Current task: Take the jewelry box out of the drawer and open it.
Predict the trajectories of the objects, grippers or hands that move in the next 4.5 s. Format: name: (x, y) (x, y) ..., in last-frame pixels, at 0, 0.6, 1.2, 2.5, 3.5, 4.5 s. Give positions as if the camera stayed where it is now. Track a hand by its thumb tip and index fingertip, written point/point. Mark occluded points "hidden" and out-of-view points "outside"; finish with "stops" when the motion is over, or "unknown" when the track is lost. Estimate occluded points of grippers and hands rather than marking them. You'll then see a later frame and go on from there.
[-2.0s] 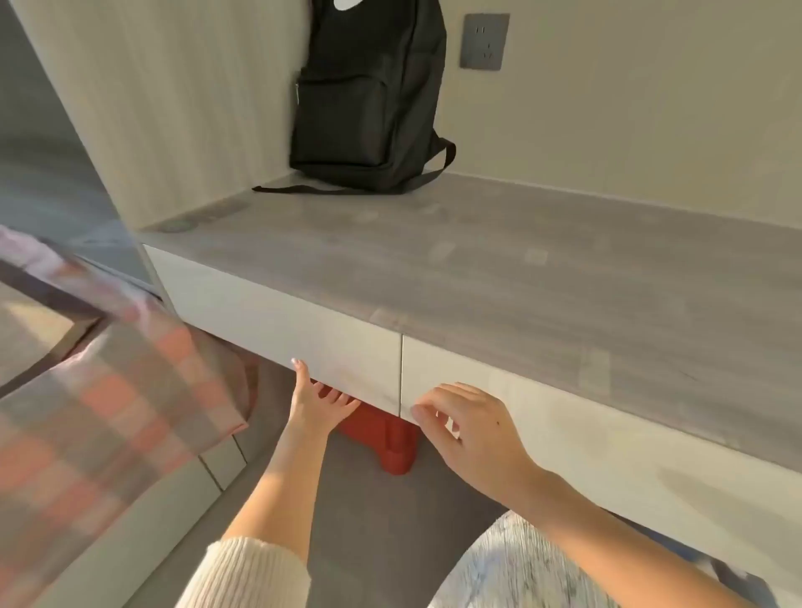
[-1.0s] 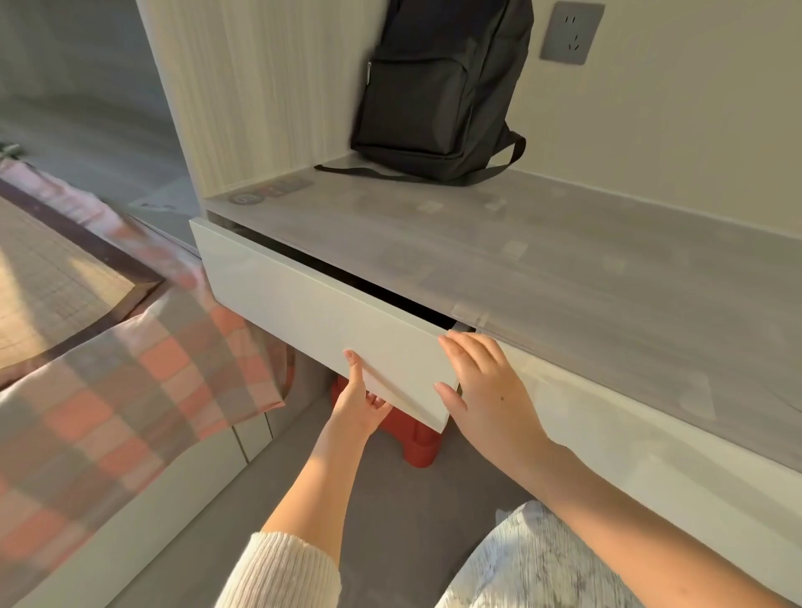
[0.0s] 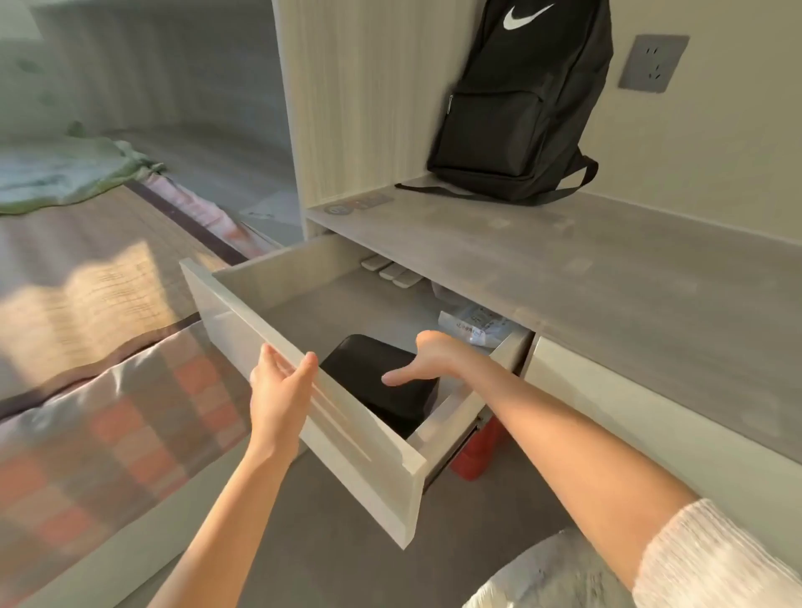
white drawer: (328, 357) (322, 364) (375, 332) (549, 335) stops
black jewelry box: (380, 380) (369, 385) (579, 259) outside outside outside
left hand: (311, 347)/(293, 358) (301, 359)/(288, 350) (391, 319)/(375, 314) outside outside outside
right hand: (385, 377)/(416, 351) (368, 386)/(399, 367) (592, 256)/(615, 244) outside outside outside

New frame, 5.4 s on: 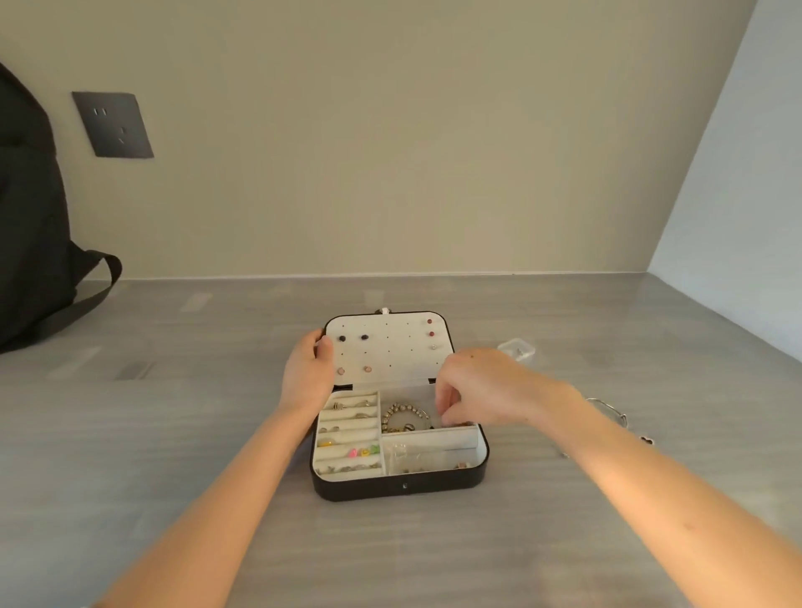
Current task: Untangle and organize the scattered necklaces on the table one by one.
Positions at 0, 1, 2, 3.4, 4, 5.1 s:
black jewelry box: (395, 414) (393, 388) (387, 401) stops
rose-gold pendant necklace with silver tangle: hidden (449, 376) (332, 588) (249, 469) (220, 480) (190, 489)
left hand: (323, 335)/(329, 331) (326, 322)/(331, 309) (305, 557)/(313, 581) (136, 567)/(233, 513) (142, 548)/(234, 485) (360, 422)/(372, 400)
right hand: (440, 412)/(435, 411) (444, 367)/(441, 363) (340, 558)/(343, 550) (256, 456)/(237, 446) (279, 438)/(259, 418) (406, 405)/(384, 407)

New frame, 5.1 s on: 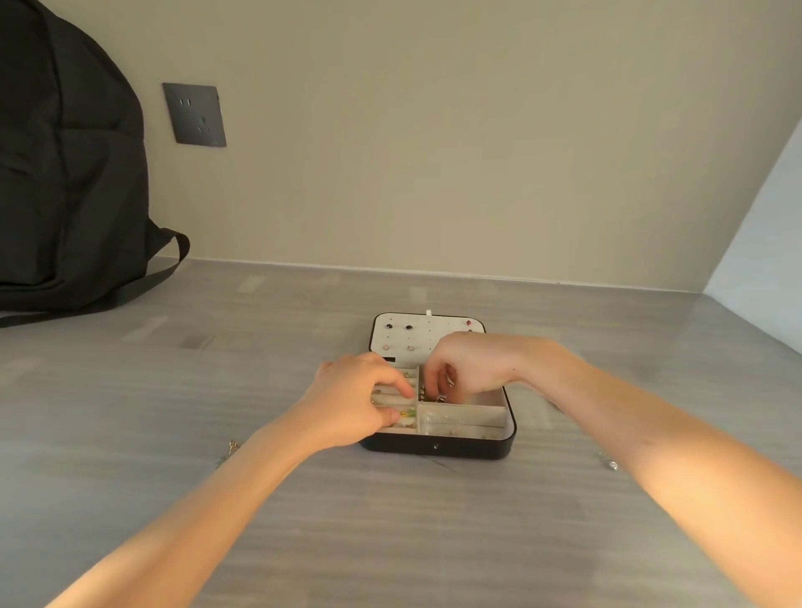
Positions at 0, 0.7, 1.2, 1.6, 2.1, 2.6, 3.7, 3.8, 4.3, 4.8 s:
gold pendant necklace tangled with thin silver chain: (445, 391) (442, 383) (496, 336) (544, 552) (551, 518) (539, 512) stops
silver and gold chain necklace bunch: hidden hidden hidden hidden hidden hidden hidden hidden (482, 406) (478, 433)
left hand: (405, 410)/(418, 390) (403, 411)/(420, 390) (493, 366)/(500, 359) (505, 504)/(506, 520) (492, 455)/(495, 460) (420, 423)/(416, 410) (418, 435)/(414, 424) (417, 435)/(413, 426) (417, 420)/(414, 415) (459, 482)/(493, 423)
right hand: (449, 399)/(427, 399) (433, 364)/(441, 370) (486, 312)/(493, 321) (551, 523)/(553, 532) (562, 475)/(565, 482) (471, 406)/(461, 402) (491, 415)/(477, 432) (487, 414)/(481, 429) (479, 382)/(487, 381) (460, 366)/(476, 360)

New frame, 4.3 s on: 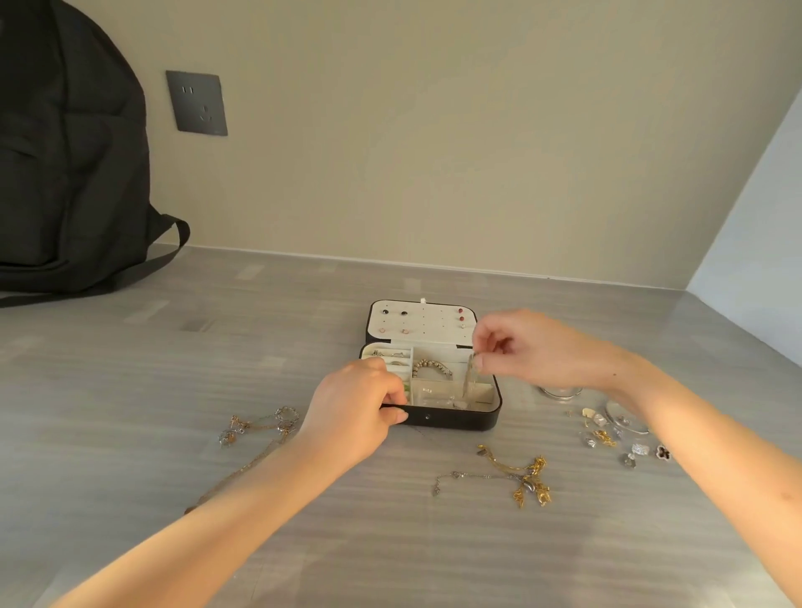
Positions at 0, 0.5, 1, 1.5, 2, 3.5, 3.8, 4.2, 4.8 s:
gold pendant necklace tangled with thin silver chain: (516, 478) (516, 478) (516, 478) (516, 478) (525, 487) (547, 516) (542, 507) (541, 504) (537, 498)
silver and gold chain necklace bunch: (470, 379) (459, 367) (329, 528) (345, 522) (303, 493) stops
left hand: (410, 399)/(407, 395) (447, 446)/(479, 395) (307, 496)/(309, 517) (324, 470)/(322, 479) (398, 467)/(402, 466) (502, 479)/(511, 484) (494, 471)/(500, 476) (507, 463)/(501, 473) (486, 412)/(491, 429)
right hand: (468, 363)/(475, 362) (450, 339)/(464, 333) (376, 540)/(371, 537) (389, 496)/(378, 494) (494, 481)/(490, 479) (531, 484)/(542, 486) (536, 466)/(547, 472) (547, 487)/(539, 473) (546, 485)/(532, 471)

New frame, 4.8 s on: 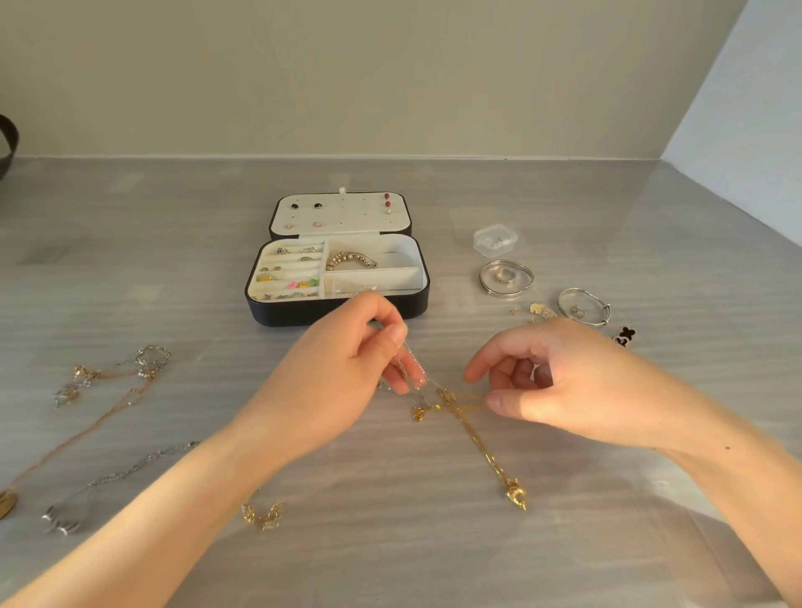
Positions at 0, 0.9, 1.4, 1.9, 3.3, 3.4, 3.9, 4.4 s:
left hand: (401, 323)/(406, 345) (449, 387)/(441, 387) (433, 412)/(443, 395) (440, 386)/(438, 392) (430, 351)/(427, 369) (430, 347)/(430, 368) (423, 335)/(423, 358) (418, 333)/(422, 356)
right hand: (478, 400)/(458, 388) (475, 390)/(462, 395) (469, 362)/(478, 371) (458, 359)/(454, 357) (445, 370)/(445, 381) (439, 376)/(441, 386) (434, 369)/(425, 392) (438, 358)/(434, 379)

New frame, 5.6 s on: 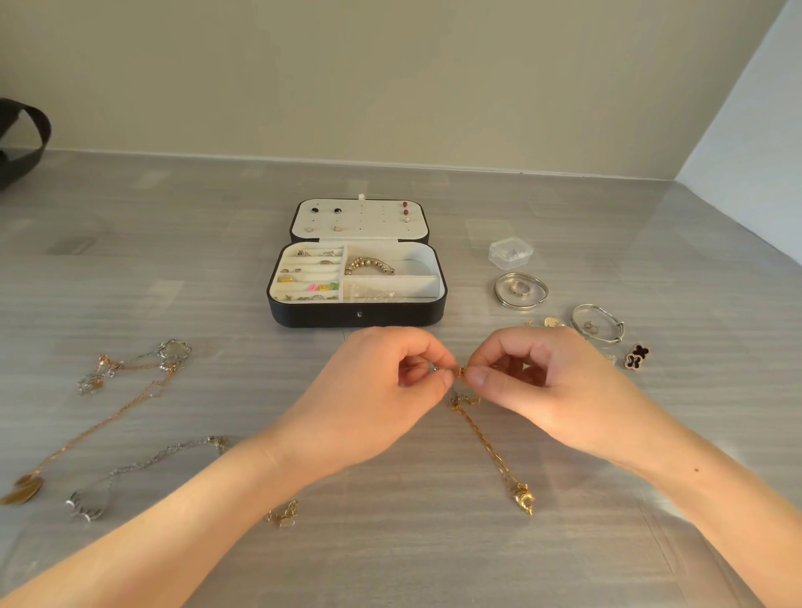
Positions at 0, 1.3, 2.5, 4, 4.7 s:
left hand: (456, 372)/(462, 381) (471, 377)/(459, 377) (460, 378)/(461, 390) (454, 371)/(444, 384) (448, 371)/(453, 378)
right hand: (455, 373)/(469, 394) (471, 363)/(452, 369) (463, 375)/(459, 388) (466, 408)/(457, 404) (470, 381)/(468, 386)

